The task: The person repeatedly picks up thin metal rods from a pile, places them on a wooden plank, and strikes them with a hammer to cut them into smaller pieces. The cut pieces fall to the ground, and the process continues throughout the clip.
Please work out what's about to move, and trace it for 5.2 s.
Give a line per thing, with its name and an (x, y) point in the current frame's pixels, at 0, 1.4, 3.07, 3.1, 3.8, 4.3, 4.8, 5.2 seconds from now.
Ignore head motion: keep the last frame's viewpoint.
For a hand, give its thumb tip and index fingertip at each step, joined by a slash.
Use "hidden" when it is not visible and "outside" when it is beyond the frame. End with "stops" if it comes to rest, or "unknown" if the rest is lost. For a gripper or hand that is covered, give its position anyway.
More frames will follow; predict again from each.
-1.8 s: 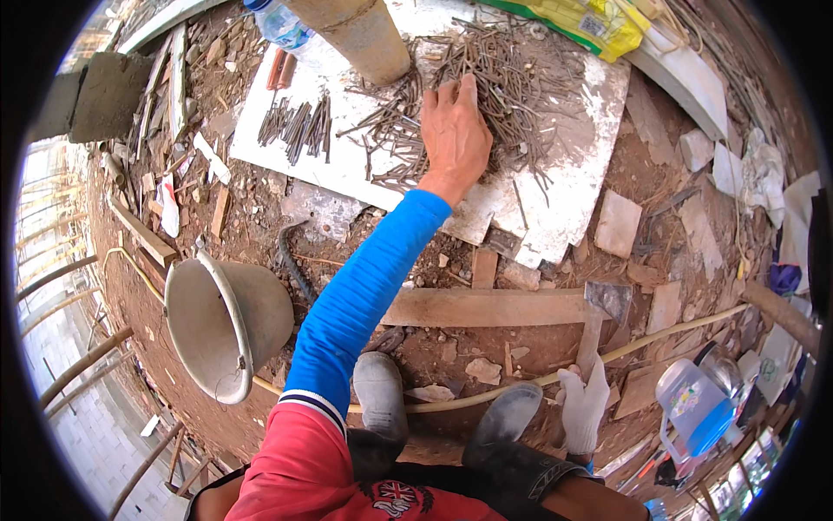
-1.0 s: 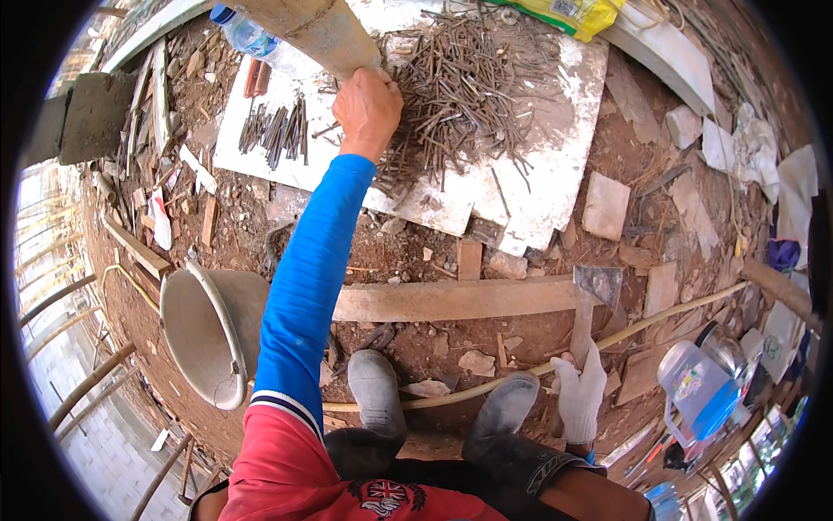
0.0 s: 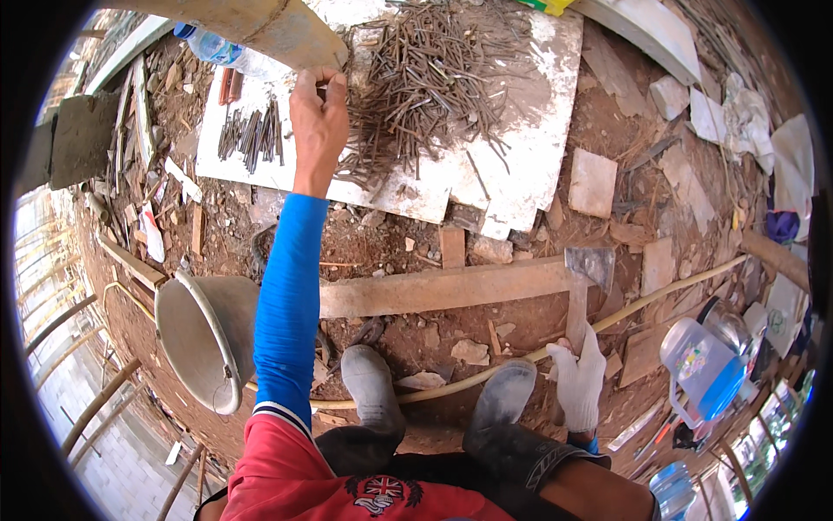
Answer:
hatchet with wooden handle: (578, 300) (565, 306) (565, 311) (569, 306) (562, 301) (558, 300) (562, 297) (568, 297)
thin rusty metal rod: (321, 86) (534, 263) (536, 272) (537, 267) (537, 267) (536, 266) (535, 264) (539, 260)
left hand: (338, 78)/(338, 79) (511, 287)/(531, 262) (510, 299)/(530, 272) (509, 299)/(529, 272) (510, 293)/(531, 265) stops

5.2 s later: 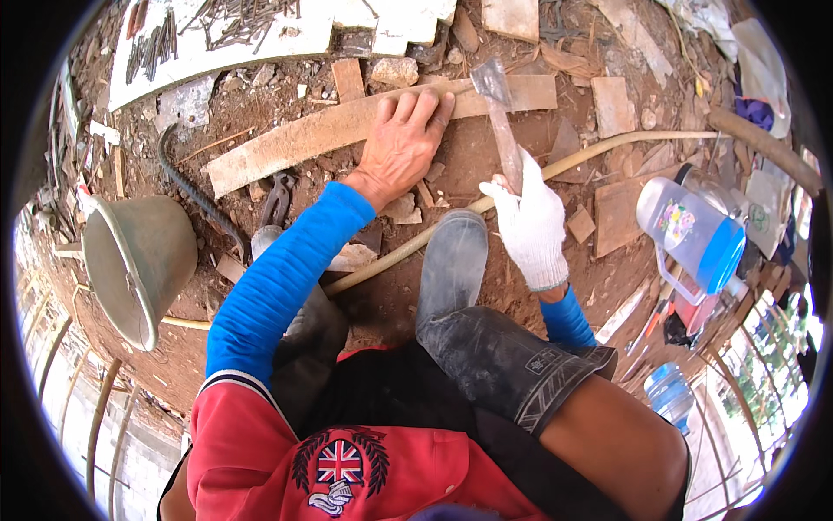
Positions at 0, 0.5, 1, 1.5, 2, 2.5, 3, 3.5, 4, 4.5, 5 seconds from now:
hatchet with wooden handle: (502, 130) (519, 127) (506, 136) (495, 132) (488, 134) (536, 137) (548, 127) (548, 135) (536, 137) (536, 137) (542, 143)
left hand: (426, 131)/(449, 93) (424, 133)/(448, 92) (423, 135)/(453, 98) (423, 133)/(451, 95) (430, 136)/(450, 97) (448, 112)/(456, 96) (153, 55)/(151, 56) outside outside outside outside
right hand: (488, 186)/(516, 153) (501, 179)/(524, 149) (495, 194)/(522, 159) (490, 191)/(522, 156) (487, 194)/(516, 158) (512, 189)/(537, 161) (526, 186)/(544, 158) (523, 194)/(544, 171) (515, 192)/(535, 168) (513, 195)/(536, 168) (522, 203)/(535, 180)

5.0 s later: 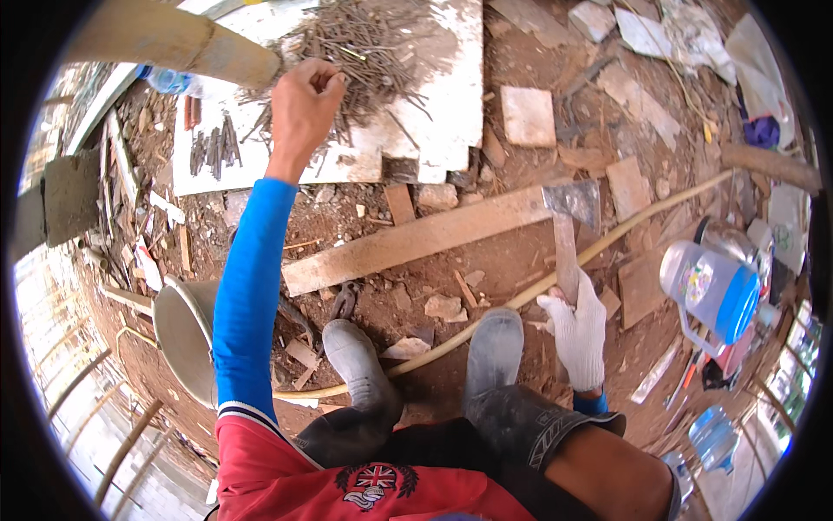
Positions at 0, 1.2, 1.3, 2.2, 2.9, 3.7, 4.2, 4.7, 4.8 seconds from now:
hatchet with wooden handle: (565, 241) (527, 241) (525, 238) (525, 232) (522, 227) (521, 222) (512, 234) (530, 230) (526, 235)
thin rusty metal rod: (327, 78) (482, 202) (482, 202) (486, 204) (486, 202) (482, 200) (483, 206) stops
left hand: (342, 79)/(338, 84) (460, 239)/(470, 207) (458, 239)/(471, 206) (459, 243)/(475, 205) (460, 237)/(475, 201) (455, 241)/(474, 206) (457, 242)/(474, 207) (458, 243)/(478, 211) (459, 243)/(479, 212)
right hand: (550, 297)/(562, 274) (518, 295)/(538, 266) (516, 291)/(537, 261) (521, 283)/(541, 248) (521, 274)/(538, 242) (520, 285)/(541, 246) (519, 283)/(540, 248) (528, 284)/(546, 255) (524, 289)/(543, 259)

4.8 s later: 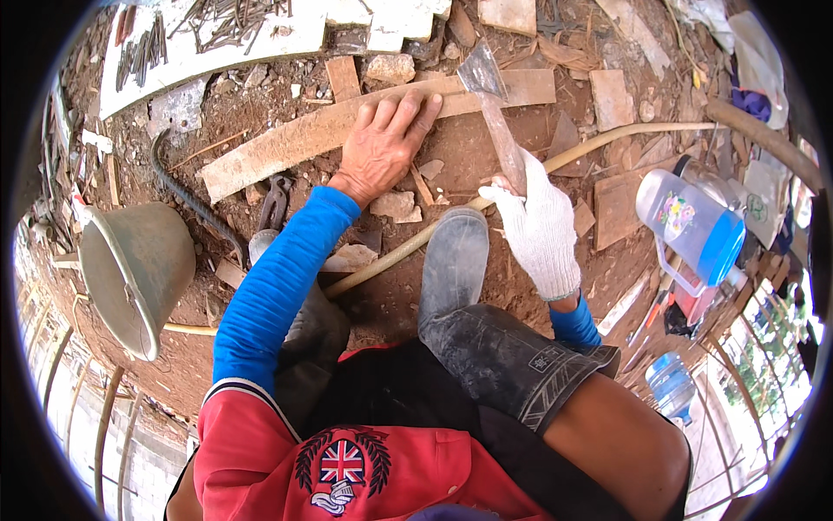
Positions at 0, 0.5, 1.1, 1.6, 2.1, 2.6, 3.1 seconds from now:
hatchet with wooden handle: (496, 122) (486, 129) (496, 114) (481, 130) (486, 132) (489, 127) (508, 123)

